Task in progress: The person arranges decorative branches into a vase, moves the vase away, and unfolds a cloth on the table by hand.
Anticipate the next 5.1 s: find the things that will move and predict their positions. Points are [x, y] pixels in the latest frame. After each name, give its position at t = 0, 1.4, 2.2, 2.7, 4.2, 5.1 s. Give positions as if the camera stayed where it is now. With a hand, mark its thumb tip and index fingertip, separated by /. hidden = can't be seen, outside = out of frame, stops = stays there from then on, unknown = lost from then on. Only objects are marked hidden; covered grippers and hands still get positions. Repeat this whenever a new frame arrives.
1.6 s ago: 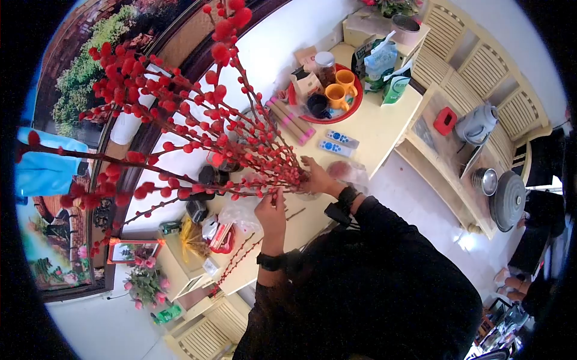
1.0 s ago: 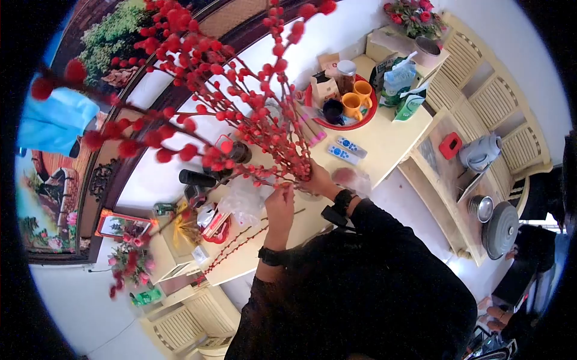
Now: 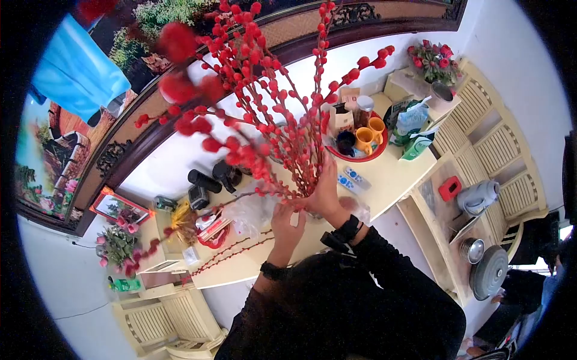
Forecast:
bunch of red pussy willow branches: [288, 121] [275, 102] [273, 96] [275, 96] [285, 115] [289, 115]
single red pussy willow branch: [239, 135] [315, 73] [336, 75] [322, 84] [190, 174] [196, 170]
left hand: [303, 209]/[298, 207] [297, 189]/[269, 170] [304, 184]/[277, 165] [311, 198]/[305, 195] [281, 207]/[282, 207] [283, 209]/[283, 207]
right hand: [293, 199]/[328, 152] [291, 184]/[311, 144] [288, 175]/[298, 142] [291, 175]/[299, 151] [295, 182]/[302, 160] [294, 182]/[303, 157]

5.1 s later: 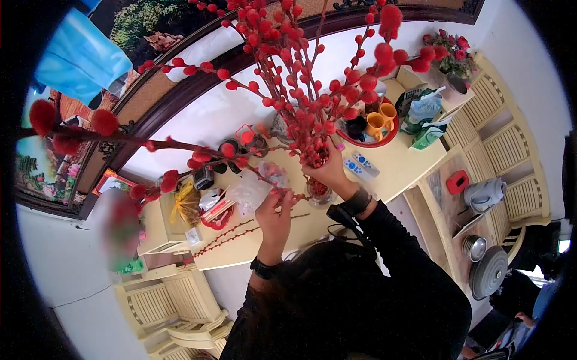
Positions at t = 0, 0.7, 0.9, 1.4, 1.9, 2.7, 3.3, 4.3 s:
bunch of red pussy willow branches: [299, 94] [300, 89] [304, 85] [301, 90] [299, 86] [305, 85] [303, 79] [293, 90]
single red pussy willow branch: [198, 151] [250, 123] [279, 126] [274, 191] [327, 118] [371, 145] [424, 149] [240, 172]
left hand: [289, 194]/[289, 192] [302, 190]/[300, 188] [309, 191]/[306, 188] [314, 193]/[315, 185] [316, 188]/[314, 179] [320, 196]/[320, 189] [326, 193]/[325, 187] [311, 190]/[309, 185]

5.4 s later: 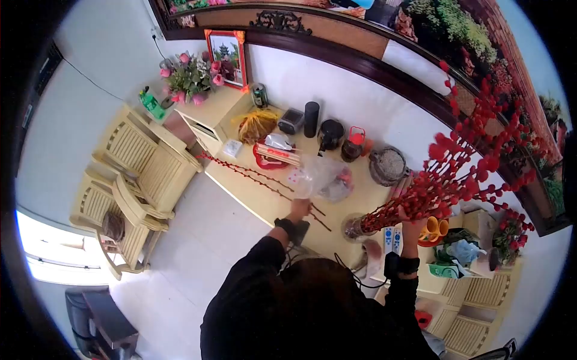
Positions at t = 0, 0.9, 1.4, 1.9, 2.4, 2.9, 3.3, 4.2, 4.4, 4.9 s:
bunch of red pussy willow branches: [442, 175] [450, 199] [445, 191] [449, 183] [443, 167] [447, 174] [448, 171] [448, 160] [449, 163] [445, 167]
single red pussy willow branch: hidden [445, 250] [448, 239] [451, 236] [389, 210] [425, 243] [428, 242] [425, 241] [424, 241] [441, 248]
single red pussy willow branch: [263, 184] [268, 192] [266, 198] [254, 188] [267, 153] [282, 145] [311, 136] [416, 116] [401, 115] [356, 101]
left hand: [311, 200]/[312, 207] [276, 189]/[276, 192] [271, 191]/[273, 194] [263, 183]/[263, 185] [291, 155]/[296, 153] [330, 169]/[334, 172] [360, 183]/[361, 183] [410, 193]/[411, 188] [405, 198]/[405, 193] [392, 193]/[391, 189]
right hand: [401, 207]/[421, 193] [410, 217]/[425, 211] [408, 197]/[423, 192] [409, 200]/[420, 192] [404, 200]/[418, 191] [405, 205]/[421, 196] [407, 204]/[427, 192] [410, 202]/[431, 190] [410, 201]/[437, 192] [408, 202]/[428, 197]

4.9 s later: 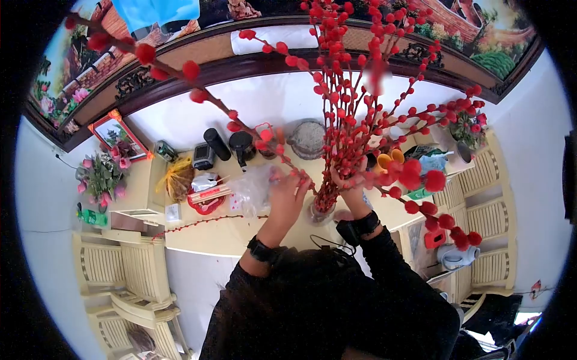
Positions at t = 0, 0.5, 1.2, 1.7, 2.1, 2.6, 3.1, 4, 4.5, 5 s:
bunch of red pussy willow branches: [352, 117] [355, 120] [353, 125] [352, 124] [351, 125] [354, 126] [360, 136] [360, 120] [360, 117] [350, 122]
single red pussy willow branch: [397, 193] [420, 191] [417, 202] [424, 195] [424, 197] [428, 197] [431, 203] hidden hidden hidden
single red pussy willow branch: [230, 114] [256, 112] [265, 112] [258, 115] [267, 113] [269, 119] [276, 125] [202, 188] [212, 186] [219, 164]
left hand: [308, 182]/[305, 178] [309, 183]/[309, 177] [316, 184]/[312, 176] [311, 182]/[309, 176] [311, 179]/[309, 174] [309, 176]/[307, 173] [308, 185]/[306, 182] [244, 195]/[249, 192] [269, 202]/[273, 201] [301, 199]/[303, 198]
right hand: [334, 174]/[352, 155] [340, 176]/[353, 153] [340, 181]/[350, 156] [347, 166]/[346, 153] [340, 176]/[350, 155] [342, 177]/[354, 154] [347, 182]/[347, 164] [329, 170]/[361, 156] [332, 169]/[365, 154] [347, 195]/[365, 152]

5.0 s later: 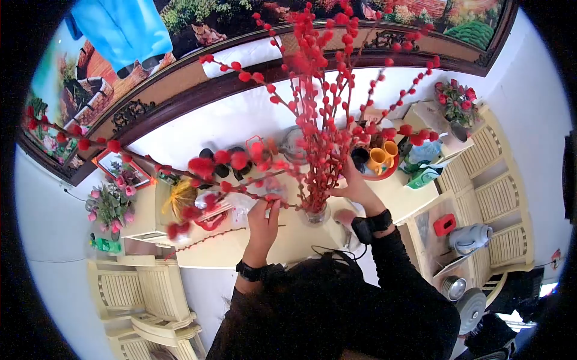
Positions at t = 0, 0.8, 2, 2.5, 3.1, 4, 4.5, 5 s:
bunch of red pussy willow branches: [320, 121] [307, 118] [371, 138] [375, 143] [372, 140] [371, 141] [348, 130] [334, 127]
single red pussy willow branch: [200, 178] [212, 184] [198, 169] [212, 139] [220, 138] [248, 126] [230, 134] [240, 125]
left hand: [277, 200]/[280, 200] [266, 196]/[269, 195] [257, 195]/[258, 193] [273, 192]/[274, 187] [274, 189]/[275, 186] [284, 191]/[285, 190] [279, 195]/[281, 193] [289, 195]/[289, 194]
right hand: [328, 192]/[340, 148] [318, 186]/[318, 161] [306, 207]/[310, 191] [307, 207]/[311, 195] [312, 208]/[316, 190] [314, 205]/[320, 189] [307, 198]/[311, 177] [300, 187]/[304, 173]

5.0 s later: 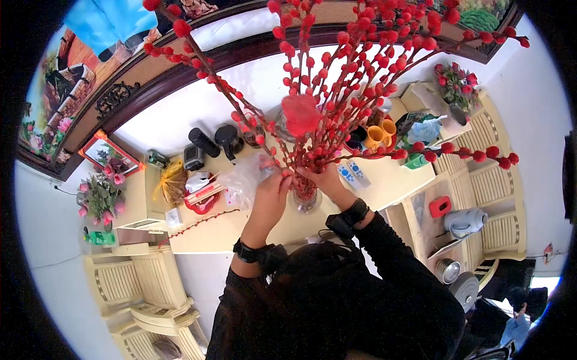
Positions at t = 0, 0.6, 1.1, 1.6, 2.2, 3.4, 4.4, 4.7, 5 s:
bunch of red pussy willow branches: [338, 103] [321, 93] [331, 95] [339, 99] [335, 98] [336, 99] [334, 110] [335, 109] [330, 107]
single red pussy willow branch: [233, 101] [270, 102] [287, 99] [300, 95] [201, 118] [292, 96] [268, 105] [270, 104] [286, 103]
left hand: [289, 178]/[289, 176] [294, 181]/[294, 178] [300, 184]/[298, 180] [304, 189]/[304, 188] [278, 178]/[282, 181] [300, 173]/[298, 169] [296, 178]/[294, 173] [295, 177]/[295, 174] [301, 179]/[299, 176]
right hand: [300, 168]/[304, 153] [289, 163]/[296, 150] [294, 167]/[299, 155] [298, 167]/[302, 156] [294, 165]/[303, 153] [298, 170]/[308, 148] [312, 178]/[309, 158] stops

